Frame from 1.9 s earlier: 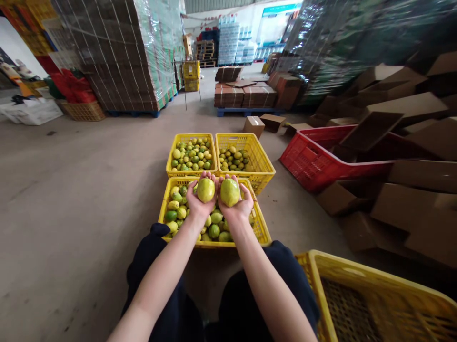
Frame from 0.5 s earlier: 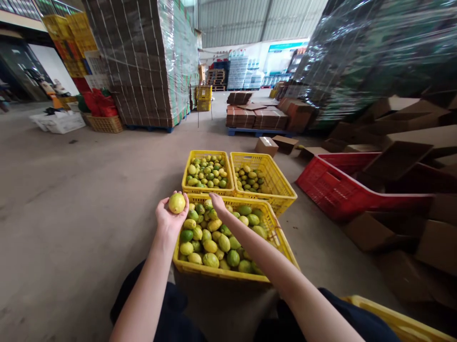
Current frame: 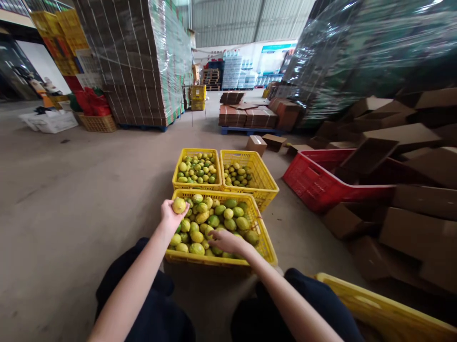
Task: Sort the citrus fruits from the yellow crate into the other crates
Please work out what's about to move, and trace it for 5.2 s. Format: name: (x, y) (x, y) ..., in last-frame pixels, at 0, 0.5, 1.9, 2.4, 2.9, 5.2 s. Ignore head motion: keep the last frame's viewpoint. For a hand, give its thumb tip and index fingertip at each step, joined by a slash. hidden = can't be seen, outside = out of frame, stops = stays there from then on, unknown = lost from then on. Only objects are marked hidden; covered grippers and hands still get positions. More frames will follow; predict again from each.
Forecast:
yellow-green lemon: (179, 205) (235, 187) hidden hidden hidden hidden
small smooth yellow lemon: hidden hidden hidden hidden (214, 219) (209, 206)
left hand: (175, 200)/(175, 198) (223, 167)/(223, 168) (207, 217)/(198, 217) (214, 209)/(208, 214) (217, 215)/(214, 220) (204, 192)/(213, 199)
right hand: (210, 245)/(210, 241) (220, 252)/(218, 245) (239, 232)/(238, 225) (232, 233)/(231, 226) (227, 237)/(221, 210) (236, 200)/(225, 205)

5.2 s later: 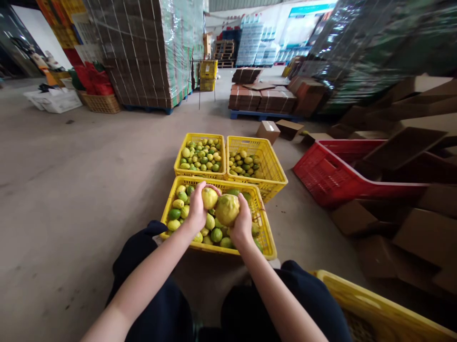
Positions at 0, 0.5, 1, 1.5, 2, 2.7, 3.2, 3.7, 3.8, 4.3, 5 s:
small smooth yellow lemon: (208, 198) (202, 190) (205, 190) (205, 194) (207, 198) (207, 196) (205, 197) stops
large bumpy yellow lemon: (227, 209) (232, 203) (235, 202) (232, 201) (233, 206) (235, 207) stops
left hand: (204, 182)/(214, 190) (195, 182)/(206, 180) (199, 182)/(210, 182) (201, 189)/(210, 185) (205, 189)/(212, 186) (203, 184)/(212, 185) (204, 185)/(210, 185) (203, 182)/(207, 181) stops

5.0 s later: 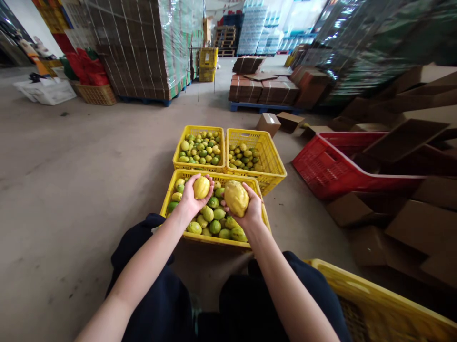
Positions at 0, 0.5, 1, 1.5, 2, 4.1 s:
small smooth yellow lemon: (201, 187) (201, 187) (203, 188) (203, 187) (202, 187) (215, 200)
left hand: (201, 175)/(205, 174) (201, 173)/(205, 174) (202, 176)/(207, 174) (202, 174)/(205, 174) (199, 176)/(205, 175) (216, 186)/(219, 187)
right hand: (240, 185)/(229, 186) (236, 181)/(231, 183) (236, 187)/(228, 181) (238, 183)/(231, 184) (237, 183)/(231, 184) (223, 189)/(216, 179)

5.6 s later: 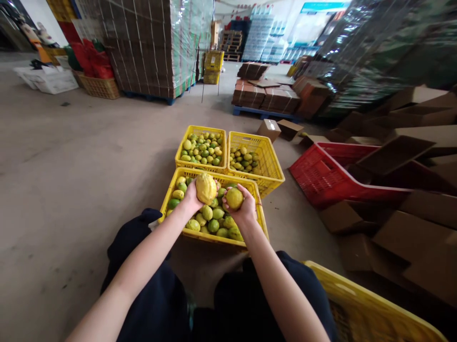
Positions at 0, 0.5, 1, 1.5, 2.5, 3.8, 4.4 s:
left hand: (200, 176)/(211, 176) (195, 172)/(207, 173) (197, 167)/(205, 172) (197, 172)/(207, 170) (197, 169)/(208, 170) (197, 171)/(205, 170) (204, 175)/(214, 178)
right hand: (236, 183)/(231, 188) (232, 181)/(231, 186) (224, 183)/(224, 185) (235, 184)/(234, 187) (233, 184)/(233, 186) (237, 182)/(232, 183) (235, 187)/(233, 187)

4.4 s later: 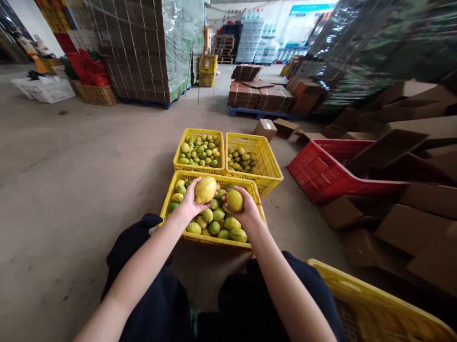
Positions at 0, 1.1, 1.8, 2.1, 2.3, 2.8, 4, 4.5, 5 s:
small smooth yellow lemon: (235, 200) (237, 199) (235, 199) (237, 198) (237, 199) (235, 199) (232, 197) (230, 188) hidden
right hand: (233, 188)/(231, 189) (237, 186)/(236, 188) (238, 187)/(230, 186) (237, 183)/(233, 186) (238, 187)/(232, 188) (240, 188)/(232, 189) (234, 184)/(231, 188) (232, 182)/(232, 177) (196, 211)/(205, 187)

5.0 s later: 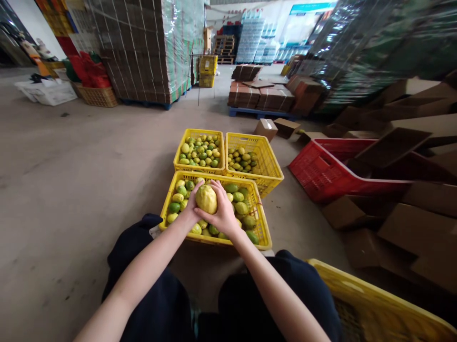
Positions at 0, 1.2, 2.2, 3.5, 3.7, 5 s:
small smooth yellow lemon: hidden (207, 181) (203, 183) (210, 164) hidden hidden
large bumpy yellow lemon: (206, 199) (233, 189) (236, 196) (259, 190) (258, 189) (247, 157)
left hand: (205, 181)/(213, 182) (200, 168)/(210, 175) (198, 172)/(208, 176) (206, 155)/(209, 161) (205, 180)/(202, 187) (176, 212)/(173, 207)
right hand: (196, 211)/(204, 187) (237, 187)/(236, 181) (243, 186)/(238, 187) (265, 183)/(256, 177) (264, 182)/(255, 177) (255, 154)/(246, 159)

